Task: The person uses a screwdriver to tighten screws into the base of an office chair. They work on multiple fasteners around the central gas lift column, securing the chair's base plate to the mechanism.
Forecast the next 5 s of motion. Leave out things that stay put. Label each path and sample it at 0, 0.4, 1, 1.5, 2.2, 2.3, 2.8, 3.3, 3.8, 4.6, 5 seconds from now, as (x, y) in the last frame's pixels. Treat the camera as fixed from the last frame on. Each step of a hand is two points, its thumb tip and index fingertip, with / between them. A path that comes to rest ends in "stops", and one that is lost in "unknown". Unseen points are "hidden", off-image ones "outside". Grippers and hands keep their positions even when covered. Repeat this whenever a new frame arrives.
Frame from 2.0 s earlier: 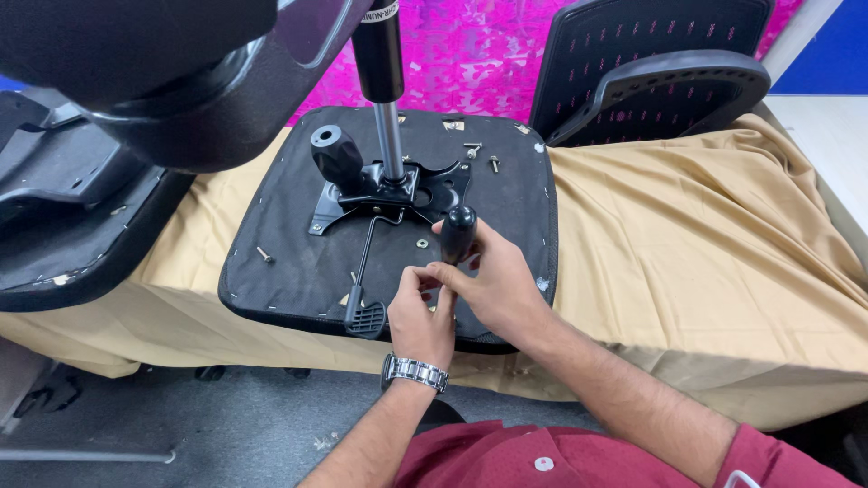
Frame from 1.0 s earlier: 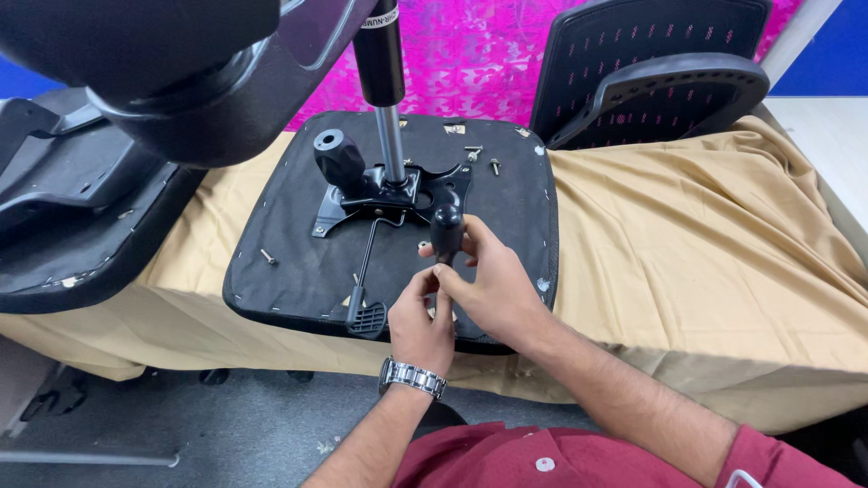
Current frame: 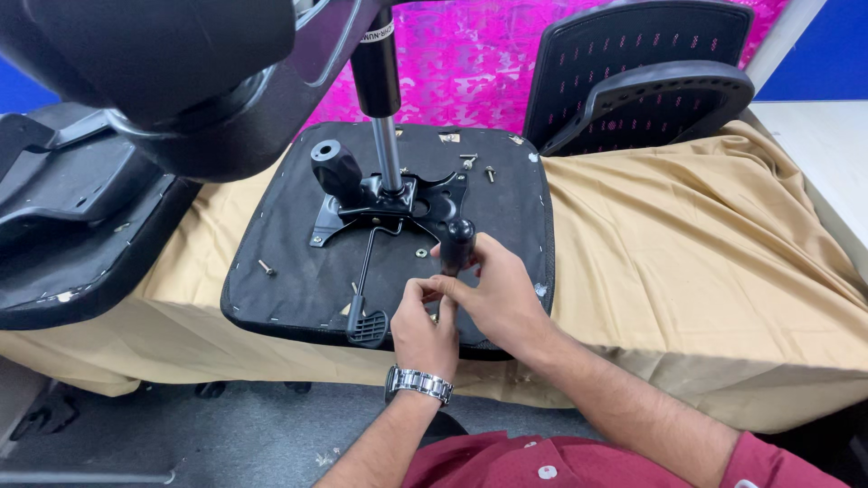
right hand: (433, 282)/(442, 255) (427, 286)/(434, 257) (441, 277)/(436, 245) (435, 277)/(441, 239) (441, 272)/(439, 241) (430, 280)/(439, 243) (435, 275)/(441, 242) (432, 275)/(441, 231) (436, 277)/(432, 239) (427, 285)/(437, 252) (425, 288)/(432, 255)

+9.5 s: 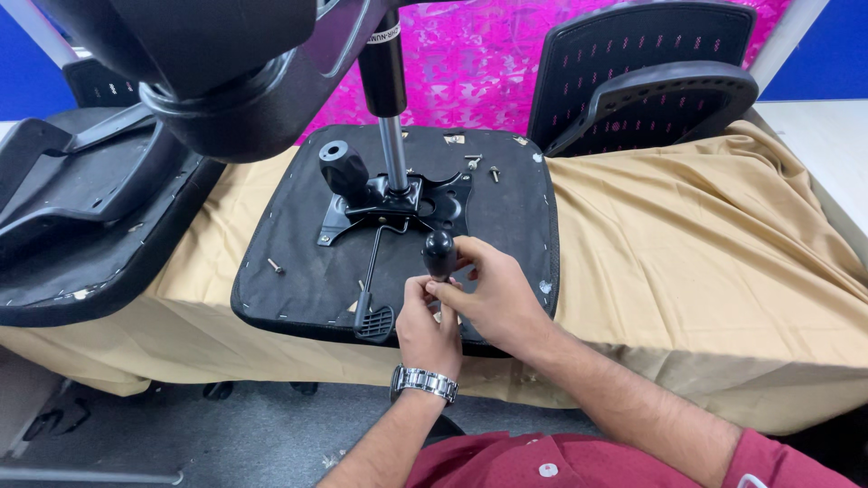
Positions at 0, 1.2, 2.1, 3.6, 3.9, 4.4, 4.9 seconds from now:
black-handled screwdriver: (439, 266) (438, 258) (447, 257) (456, 260) stops
left hand: (448, 287)/(439, 282) (453, 284)/(443, 273) (454, 284)/(448, 276) (456, 293)/(446, 288) (452, 292)/(449, 295) (455, 305)/(447, 295) (454, 316)/(440, 313)
right hand: (433, 286)/(434, 258) (434, 280)/(436, 252) (443, 278)/(436, 237) (437, 280)/(440, 236) (437, 286)/(450, 262) (445, 275)/(449, 243) (449, 281)/(442, 248)

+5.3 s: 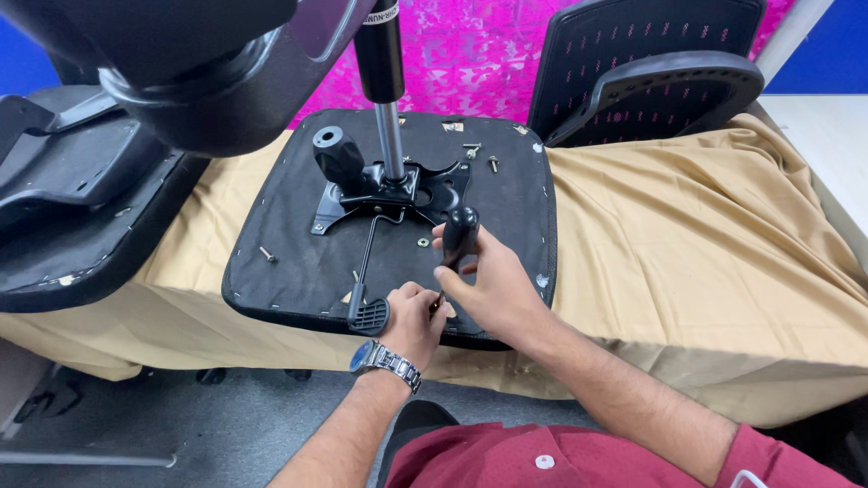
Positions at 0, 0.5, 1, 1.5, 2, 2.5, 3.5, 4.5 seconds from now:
black-handled screwdriver: (456, 248) (447, 253) (431, 255) (441, 252) (435, 247) (443, 244) (446, 258) (447, 239)
left hand: (444, 306)/(439, 304) (443, 301)/(439, 294) (441, 299)/(436, 294) (447, 294)/(446, 287) (444, 296)/(444, 288) (447, 290)/(453, 279) (441, 297)/(446, 288) (448, 288)/(448, 277)
right hand: (438, 269)/(437, 231) (431, 274)/(434, 245) (421, 280)/(428, 243) (424, 275)/(434, 251) (431, 270)/(434, 237) (434, 265)/(438, 239) (425, 275)/(426, 248) (440, 263)/(438, 240)

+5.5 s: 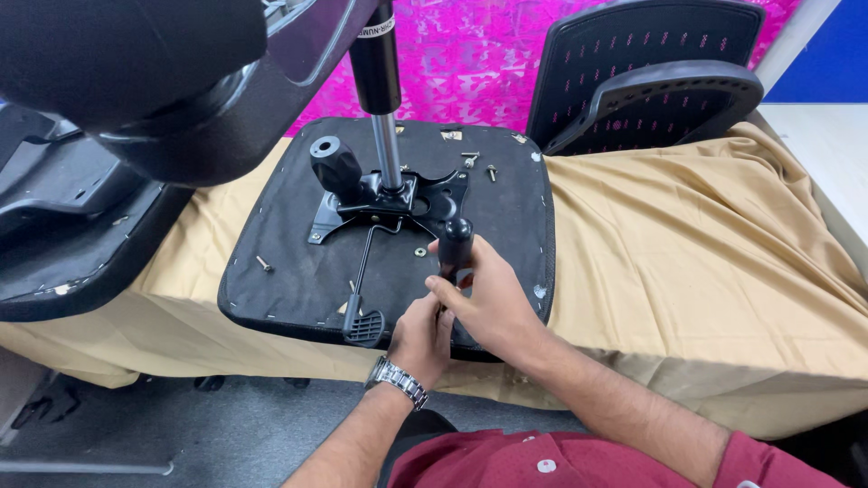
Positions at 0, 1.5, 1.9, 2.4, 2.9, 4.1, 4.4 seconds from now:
left hand: (452, 308)/(452, 294) (454, 309)/(440, 303) (452, 307)/(438, 309) (453, 306)/(439, 312) (450, 308)/(440, 305) (453, 313)/(440, 311) (453, 314)/(442, 312)

